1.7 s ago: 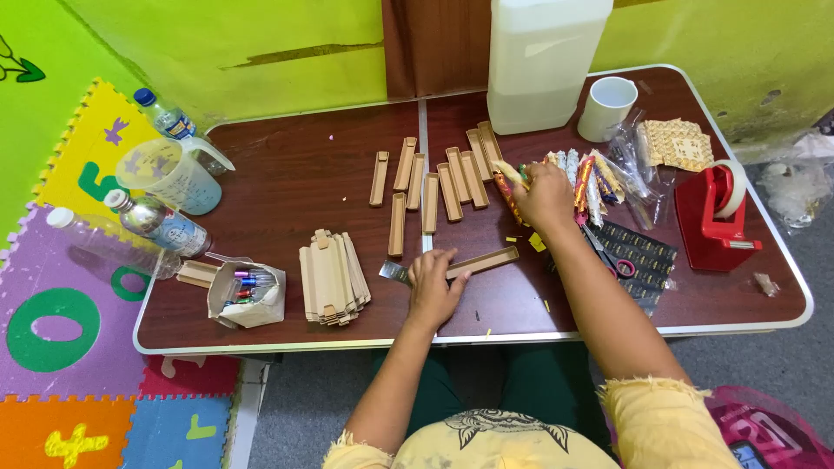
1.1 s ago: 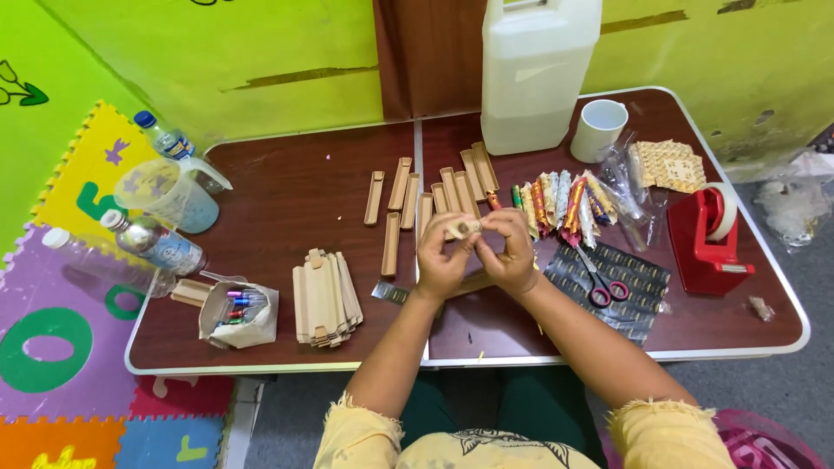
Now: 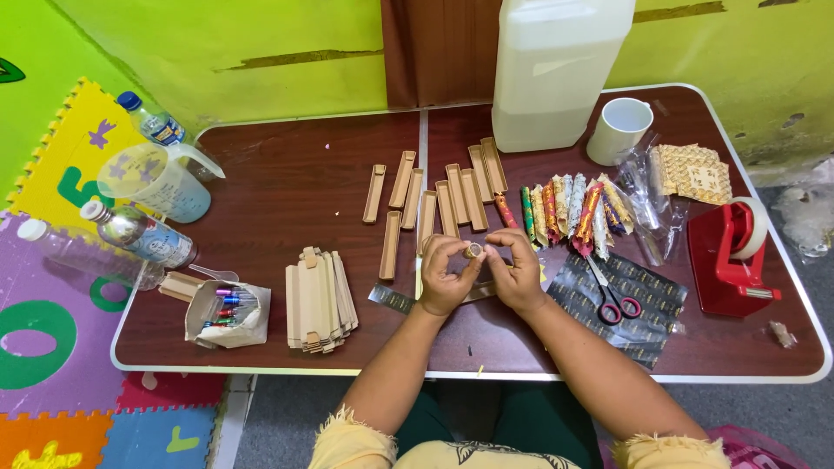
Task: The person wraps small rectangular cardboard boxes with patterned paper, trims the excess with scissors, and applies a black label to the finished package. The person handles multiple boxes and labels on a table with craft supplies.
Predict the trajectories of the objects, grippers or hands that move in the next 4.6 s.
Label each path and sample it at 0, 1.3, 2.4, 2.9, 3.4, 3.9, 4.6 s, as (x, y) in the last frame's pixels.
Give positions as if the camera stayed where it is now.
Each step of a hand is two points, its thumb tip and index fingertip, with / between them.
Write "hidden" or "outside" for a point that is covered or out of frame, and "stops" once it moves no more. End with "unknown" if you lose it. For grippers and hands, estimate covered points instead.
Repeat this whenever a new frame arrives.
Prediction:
cream patterned paper roll: (473, 251) (464, 237) (457, 232) (456, 232) (456, 231) (457, 231) (459, 241)
left hand: (482, 254)/(469, 247) (456, 230)/(459, 224) (451, 230)/(458, 221) (452, 230)/(459, 222) (453, 230)/(459, 223) (453, 230)/(459, 224) (472, 249)/(468, 237)
right hand: (488, 245)/(488, 236) (482, 254)/(479, 240) (474, 253)/(468, 242) stops

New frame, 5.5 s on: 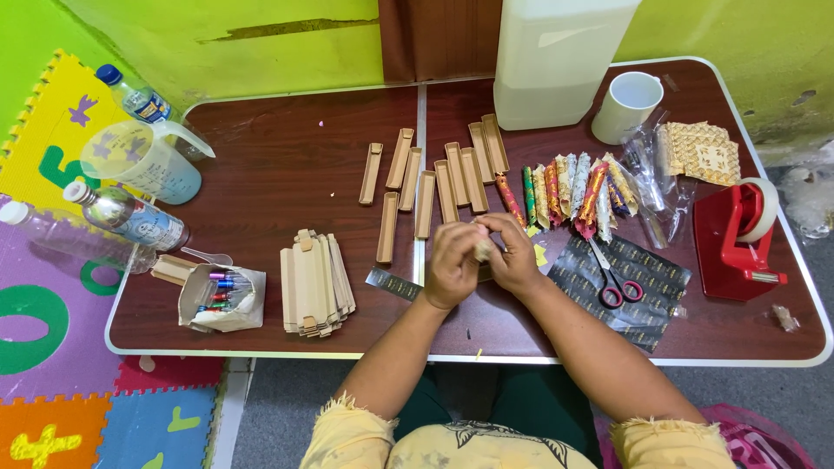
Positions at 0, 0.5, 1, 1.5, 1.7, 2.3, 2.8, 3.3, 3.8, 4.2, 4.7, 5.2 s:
cream patterned paper roll: (482, 248) (450, 214) (452, 214) (458, 222) (467, 222) (467, 221) (470, 224) (477, 218) (478, 235) (471, 256) (468, 272) (468, 276)
narrow brown cardboard tray: (483, 274) (483, 274) (483, 274) (483, 274) (483, 274) (483, 274) (483, 274) (483, 274) (483, 274) (483, 274) (469, 281) (468, 282)
left hand: (483, 244)/(489, 234) (432, 205)/(440, 209) (435, 206)/(442, 210) (466, 219)/(452, 214) (468, 221)/(460, 208) (469, 222)/(462, 210) (475, 226)/(464, 218) (451, 218)/(447, 202) (449, 307)/(441, 262) (449, 292)/(440, 264) (449, 294)/(427, 246) (449, 295)/(429, 246)
right hand: (481, 235)/(479, 219) (487, 234)/(485, 215) (472, 242)/(483, 216) (475, 235)/(476, 223) (482, 230)/(483, 220) (485, 229)/(485, 220) (476, 235)/(480, 221) (487, 228)/(490, 219) (488, 243)/(488, 233) (484, 262)/(483, 251) (482, 277)/(479, 268) (484, 278)/(479, 270)

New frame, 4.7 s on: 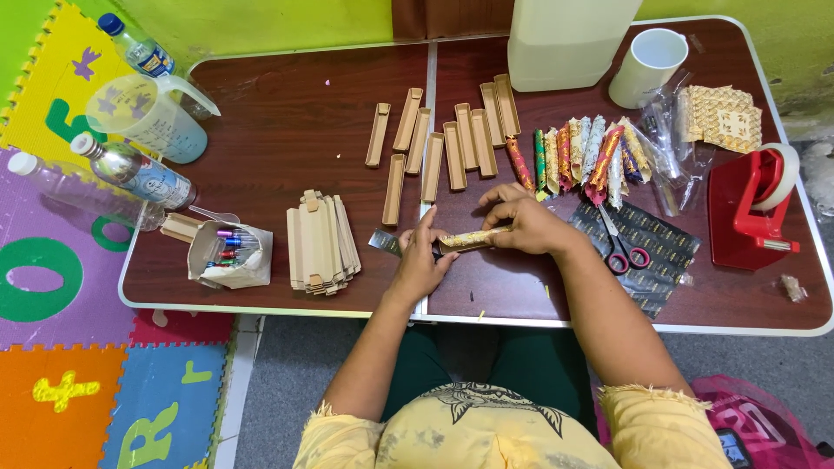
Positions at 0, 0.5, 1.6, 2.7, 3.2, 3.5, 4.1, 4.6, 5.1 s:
left hand: (455, 257)/(433, 209) (455, 259)/(436, 208) (455, 259)/(439, 209) (456, 258)/(460, 240) (456, 257)/(456, 233) (456, 258)/(456, 233) (457, 258)/(458, 239) (456, 257)/(452, 247) (456, 258)/(445, 249)
right hand: (489, 240)/(486, 232) (490, 242)/(485, 234) (485, 245)/(481, 239) (495, 224)/(492, 220) (485, 242)/(485, 237) stops

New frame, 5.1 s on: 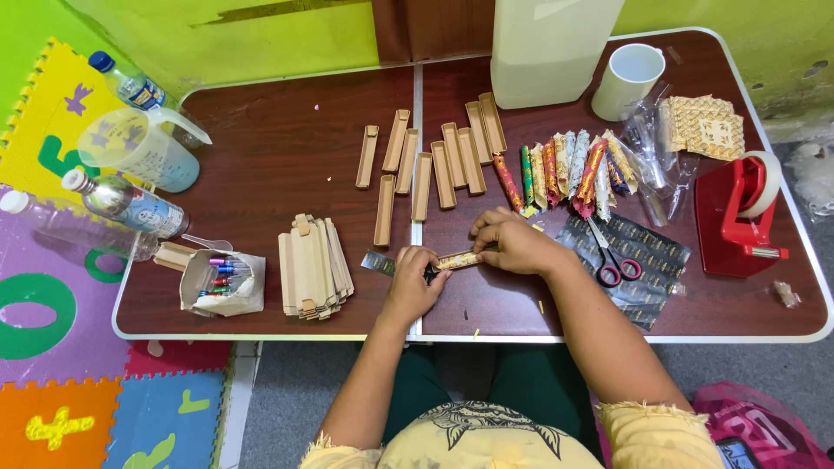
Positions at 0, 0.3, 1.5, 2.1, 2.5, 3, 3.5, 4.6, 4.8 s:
left hand: (447, 276)/(436, 267) (448, 275)/(439, 270) (447, 267)/(448, 258) (444, 265)/(448, 250) (443, 265)/(446, 252) (440, 266)/(445, 252) (441, 266)/(442, 250) (442, 267)/(436, 246) (440, 266)/(436, 245)
right hand: (478, 261)/(478, 255) (478, 259)/(478, 256) (476, 263)/(478, 257) (476, 259)/(477, 253) (488, 258)/(475, 239) (494, 257)/(479, 239) (497, 258)/(488, 243) (470, 256)/(473, 252) (470, 255)/(473, 251)

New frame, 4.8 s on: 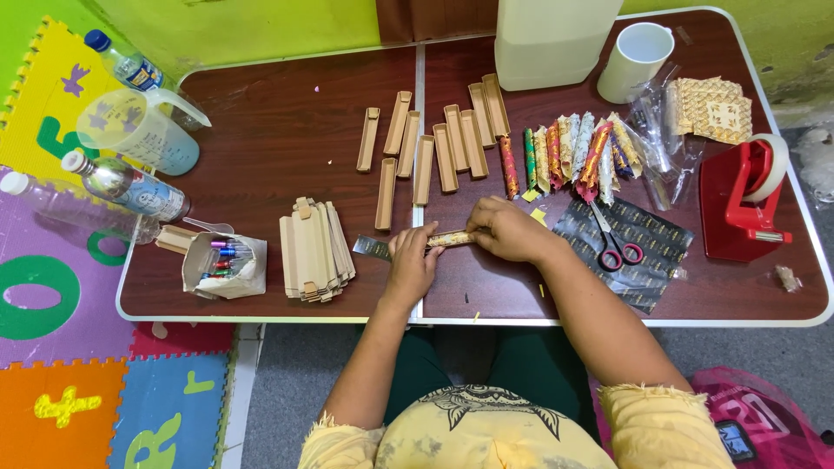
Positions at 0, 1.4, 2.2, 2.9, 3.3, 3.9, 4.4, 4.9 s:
left hand: (441, 250)/(437, 228) (442, 253)/(438, 226) (446, 253)/(438, 224) (458, 260)/(461, 236) (459, 259)/(459, 236) (459, 259)/(458, 236) (458, 259)/(454, 248) (460, 263)/(464, 245)
right hand: (471, 239)/(474, 235) (510, 223)/(506, 209) (479, 281)/(477, 252) (469, 280)/(470, 253) stops

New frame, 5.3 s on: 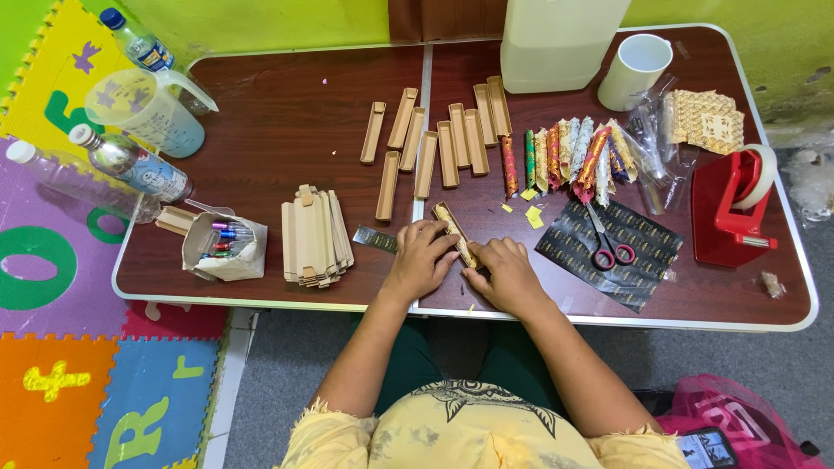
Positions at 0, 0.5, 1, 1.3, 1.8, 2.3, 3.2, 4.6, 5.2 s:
cream patterned paper roll: (456, 236) (457, 236) (456, 236) (456, 236) (457, 236) (459, 233) (458, 222) stops
narrow brown cardboard tray: (459, 236) (460, 236) (459, 236) (459, 236) (460, 236) (462, 233) (461, 222) stops
left hand: (456, 254)/(459, 240) (456, 255)/(462, 238) (457, 256)/(463, 238) (457, 256)/(463, 237) (458, 256)/(462, 237) (459, 253)/(464, 234) (460, 224)/(462, 211) (443, 207)/(448, 204) (437, 230)/(439, 219)
right hand: (466, 272)/(468, 248) (466, 273)/(468, 248) (465, 273)/(467, 248) (466, 274)/(467, 248) (465, 274)/(467, 247) (464, 271)/(468, 244) (462, 259)/(469, 224) (465, 221)/(464, 216) (538, 162)/(544, 151)

